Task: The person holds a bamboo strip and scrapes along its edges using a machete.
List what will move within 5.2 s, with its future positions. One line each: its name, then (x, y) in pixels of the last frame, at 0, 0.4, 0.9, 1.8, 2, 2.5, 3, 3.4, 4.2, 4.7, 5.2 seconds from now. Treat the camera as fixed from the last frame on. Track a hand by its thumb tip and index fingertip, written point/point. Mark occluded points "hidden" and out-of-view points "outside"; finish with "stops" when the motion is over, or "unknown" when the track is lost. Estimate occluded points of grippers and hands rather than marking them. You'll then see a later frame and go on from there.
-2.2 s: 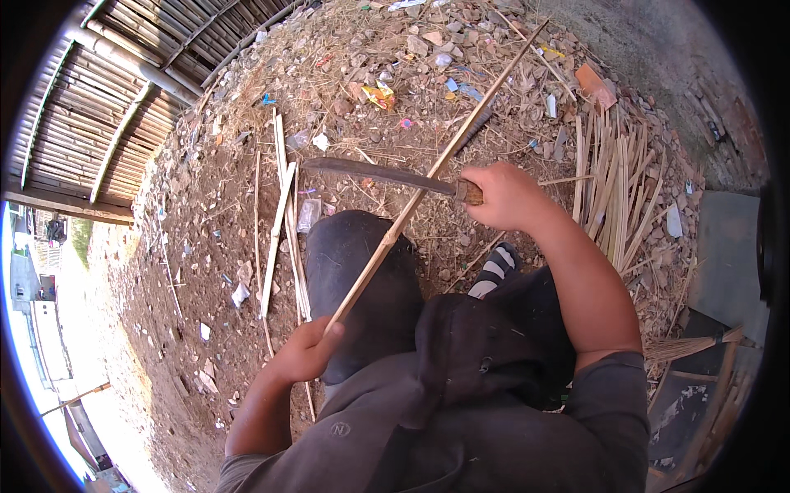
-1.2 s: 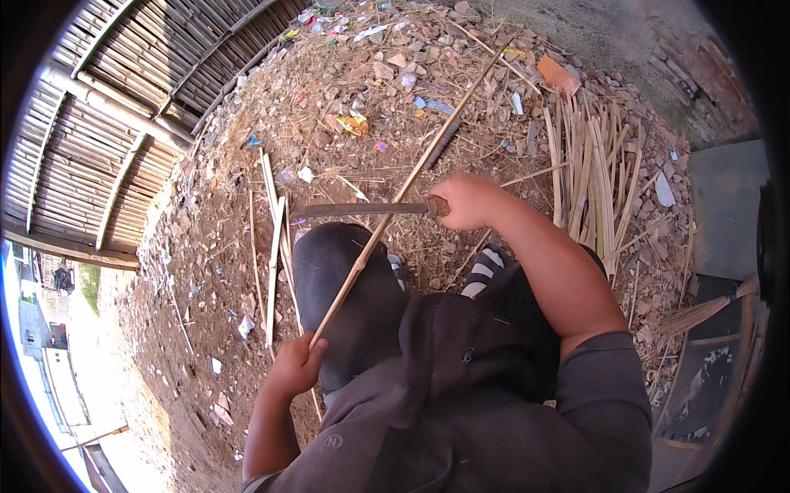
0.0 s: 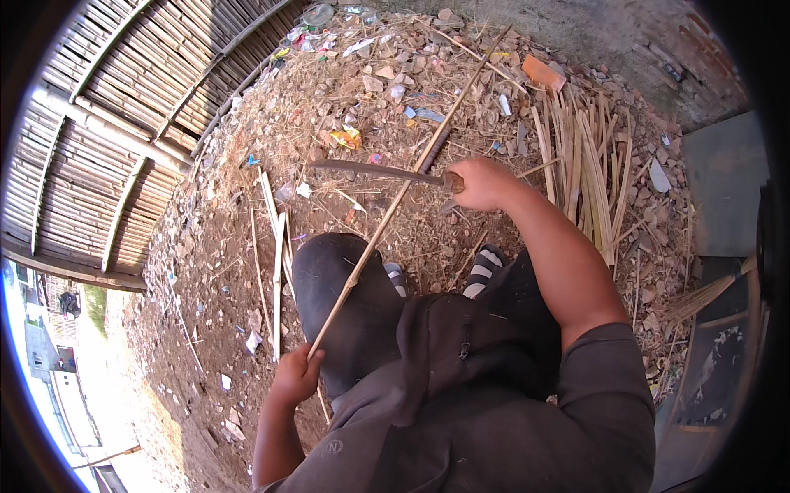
long bamboo strip: (401, 194) (404, 202) (401, 195) (402, 190) (392, 193) (385, 191) (390, 188) (391, 190) (403, 185) (419, 173) (400, 177)
machete with wooden handle: (390, 171) (385, 197) (429, 130) (381, 195) (390, 178) (378, 196) (386, 171) (430, 116) (425, 99) (388, 114) (363, 225)
left hand: (321, 354)/(315, 361) (314, 360)/(308, 366) (309, 364)/(302, 370) (308, 361)/(305, 368) (306, 359)/(300, 368) (309, 358)/(301, 366) (304, 360)/(296, 370) (300, 359)/(294, 366) (293, 366)/(281, 361) (320, 336)/(304, 324) (311, 330)/(310, 342)
right hand: (457, 205)/(454, 197) (456, 210)/(455, 200) (476, 183)/(479, 170) (459, 209)/(460, 195) (458, 203)/(451, 194) (451, 210)/(449, 200) (457, 194)/(459, 184) (469, 172)/(475, 161) (426, 175)/(421, 166) (427, 188)/(418, 167) (429, 229)/(434, 216)

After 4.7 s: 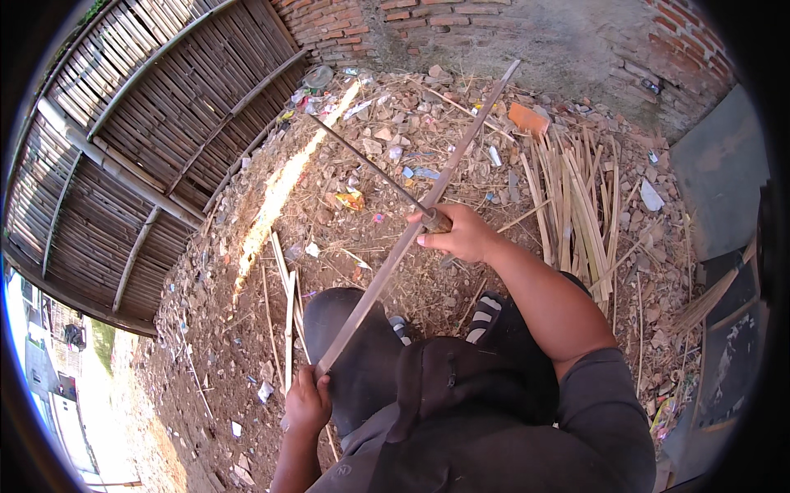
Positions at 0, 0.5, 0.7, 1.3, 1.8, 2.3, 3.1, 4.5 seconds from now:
long bamboo strip: (413, 227) (399, 231) (403, 232) (397, 238) (392, 236) (395, 235) (395, 228) (397, 238)
machete with wooden handle: (383, 175) (367, 276) (383, 221) (361, 280) (377, 245) (379, 243) (384, 223) (376, 271)
left hand: (330, 377)/(314, 366) (321, 372)/(320, 384) (319, 370)/(323, 381) (318, 370)/(323, 385) (321, 366)/(325, 381) (321, 365)/(322, 374) (318, 368)/(318, 381) (307, 371)/(310, 392)
right hand: (420, 240)/(412, 221) (426, 277)/(430, 264) (438, 251)/(440, 241) (428, 272)/(428, 260) (440, 255)/(436, 246) (443, 254)/(441, 245) (446, 248)/(444, 241) (447, 261)/(441, 248)

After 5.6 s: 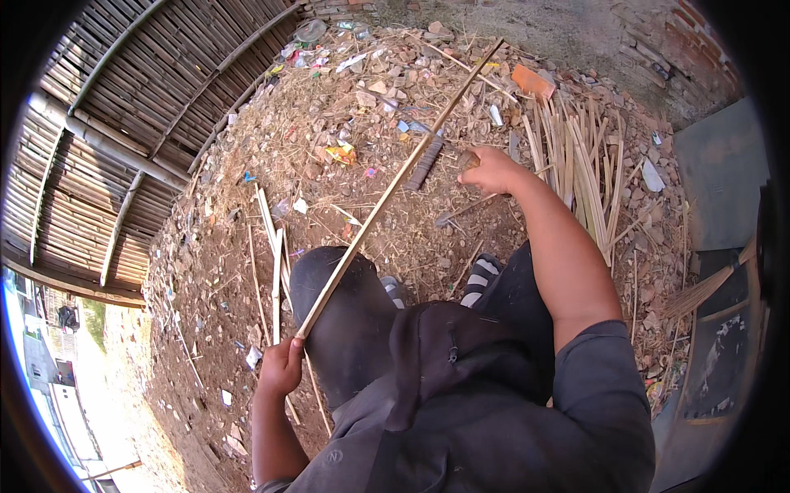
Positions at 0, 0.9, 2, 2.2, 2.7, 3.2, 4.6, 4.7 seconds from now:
long bamboo strip: (388, 195) (394, 189) (385, 183) (389, 185) (386, 178) (388, 191) (381, 194) (384, 199)
machete with wooden handle: (427, 129) (385, 182) (376, 178) (358, 232) (381, 162) (397, 163) (419, 121) (430, 123)
left hand: (298, 339)/(299, 352) (298, 340)/(296, 354) (299, 336)/(295, 350) (299, 340)/(294, 353) (299, 338)/(294, 349) (296, 335)/(290, 348) (286, 347)/(283, 361) (282, 346)/(283, 364)
right hand: (458, 187)/(465, 177) (454, 209)/(455, 196) (440, 209)/(441, 197) (436, 219)/(432, 209) (446, 210)/(444, 199) (458, 195)/(460, 187) (465, 175)/(466, 168) (466, 177)/(471, 170)

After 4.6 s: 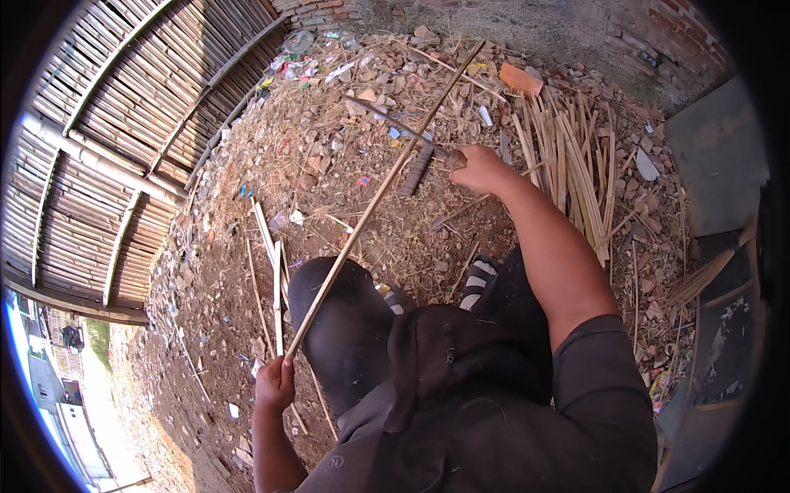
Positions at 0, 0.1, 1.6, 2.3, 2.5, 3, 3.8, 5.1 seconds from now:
machete with wooden handle: (407, 129) (418, 130) (349, 230) (379, 173) (373, 188) (365, 192) (367, 188) (372, 191)
left hand: (288, 358)/(287, 372) (285, 357)/(287, 374) (292, 354)/(296, 371) (290, 352)/(293, 368) (289, 354)/(292, 371) (291, 354)/(294, 372) (306, 342)/(306, 359) (308, 341)/(302, 355)
right hand: (455, 180)/(456, 173) (457, 181)/(461, 174) (426, 226)/(424, 214) (444, 202)/(442, 191) (440, 210)/(443, 199) (436, 213)/(436, 202) (428, 224)/(424, 215) (435, 214)/(436, 206)

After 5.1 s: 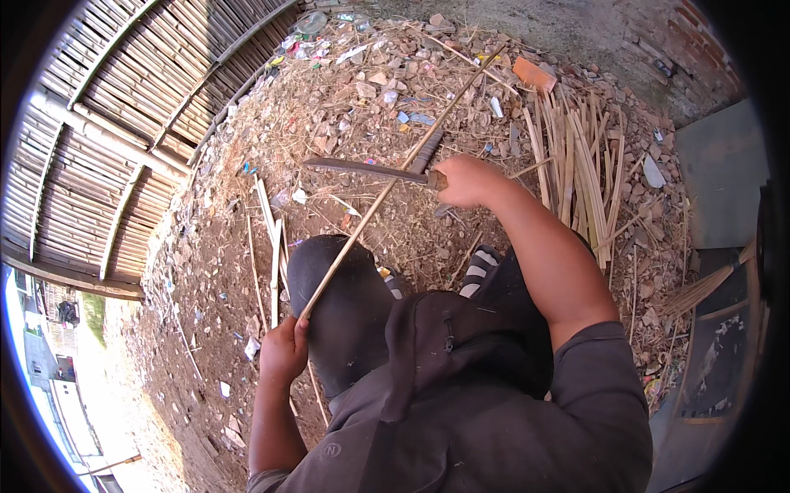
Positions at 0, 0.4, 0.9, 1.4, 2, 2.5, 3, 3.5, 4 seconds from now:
long bamboo strip: (389, 187) (393, 184) (383, 178) (382, 177) (374, 187) (368, 192) (366, 173) (367, 169) (376, 172)
machete with wooden handle: (379, 170) (382, 169) (367, 169) (351, 208) (395, 152) (409, 119) (444, 81) (439, 93) (432, 89)
left hand: (304, 321)/(297, 335) (300, 318)/(293, 333) (296, 325)/(292, 339) (291, 334)/(287, 348) (279, 338)/(276, 352) (276, 349)/(276, 360) (283, 356)/(286, 367) (287, 358)/(287, 370) (289, 360)/(287, 372)
right hand: (442, 198)/(443, 190) (445, 196)/(442, 187) (440, 198)/(439, 187) (436, 199)/(435, 189) (455, 184)/(456, 175) (463, 168)/(469, 157) (451, 151)/(461, 151) (450, 160)/(456, 161) (456, 159)/(464, 156)

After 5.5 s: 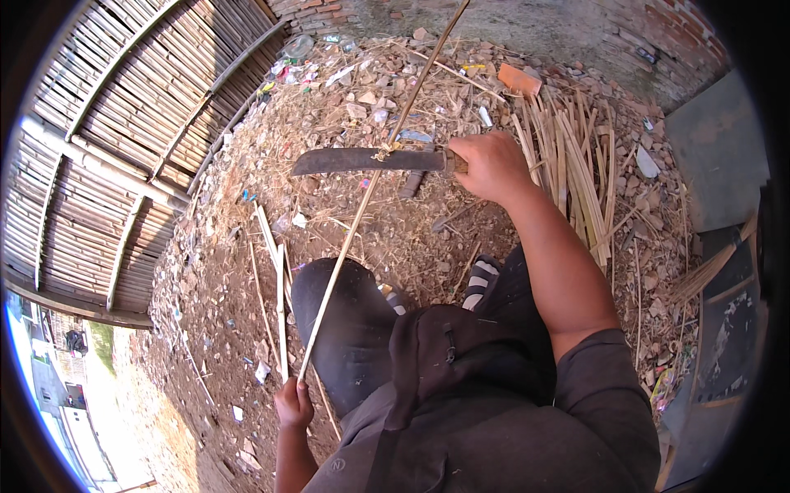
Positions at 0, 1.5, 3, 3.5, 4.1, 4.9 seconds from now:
long bamboo strip: (372, 186) (379, 200) (405, 185) (375, 214) (381, 212) (383, 220)
machete with wooden handle: (383, 159) (396, 143) (404, 96) (369, 206) (367, 209) (389, 164)
left hand: (301, 381)/(301, 392) (304, 377)/(299, 380) (323, 349)/(310, 337) (317, 358)/(307, 362) (318, 361)/(312, 371) (315, 358)/(307, 366)
right hand: (456, 172)/(461, 160) (452, 191)/(456, 175) (429, 186)/(423, 176) (437, 223)/(437, 204) (435, 222)/(442, 206) (446, 205)/(447, 196)

